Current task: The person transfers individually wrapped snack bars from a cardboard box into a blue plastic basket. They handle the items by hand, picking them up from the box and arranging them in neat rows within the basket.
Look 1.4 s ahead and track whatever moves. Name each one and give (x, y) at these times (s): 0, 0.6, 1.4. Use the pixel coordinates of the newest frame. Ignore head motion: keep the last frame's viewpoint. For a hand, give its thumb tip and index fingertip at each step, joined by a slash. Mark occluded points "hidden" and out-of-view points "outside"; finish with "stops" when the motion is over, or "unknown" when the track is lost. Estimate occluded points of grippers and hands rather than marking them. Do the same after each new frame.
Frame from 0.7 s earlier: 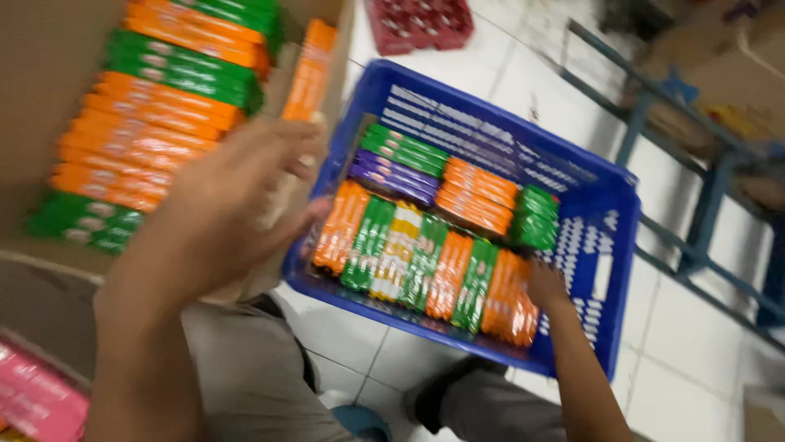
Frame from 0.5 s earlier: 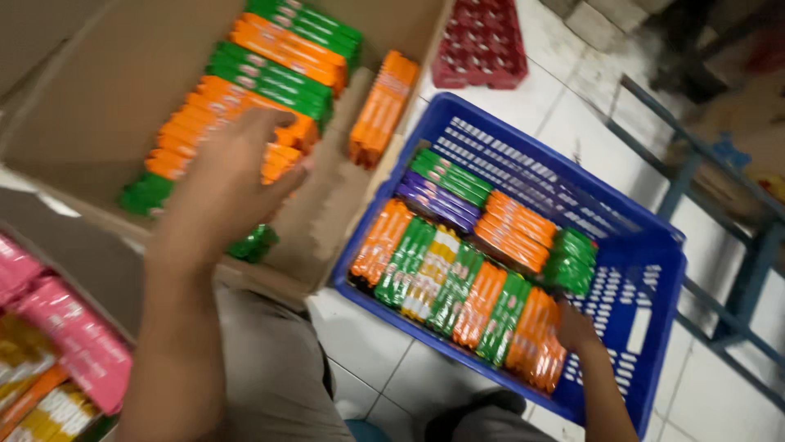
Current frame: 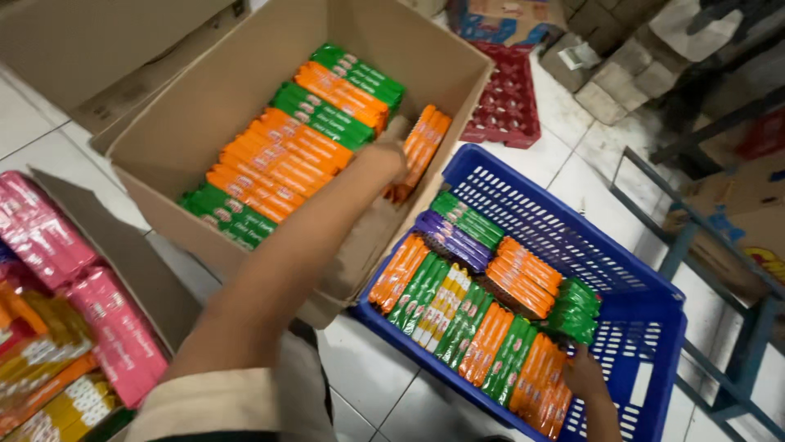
bunch of orange snack bars: (420, 147) (425, 132) (608, 241)
left hand: (406, 190)/(397, 161) (424, 155)/(416, 138) (564, 285)/(572, 130)
right hand: (569, 371)/(576, 351) (572, 359)/(580, 353) (642, 336)/(644, 337)

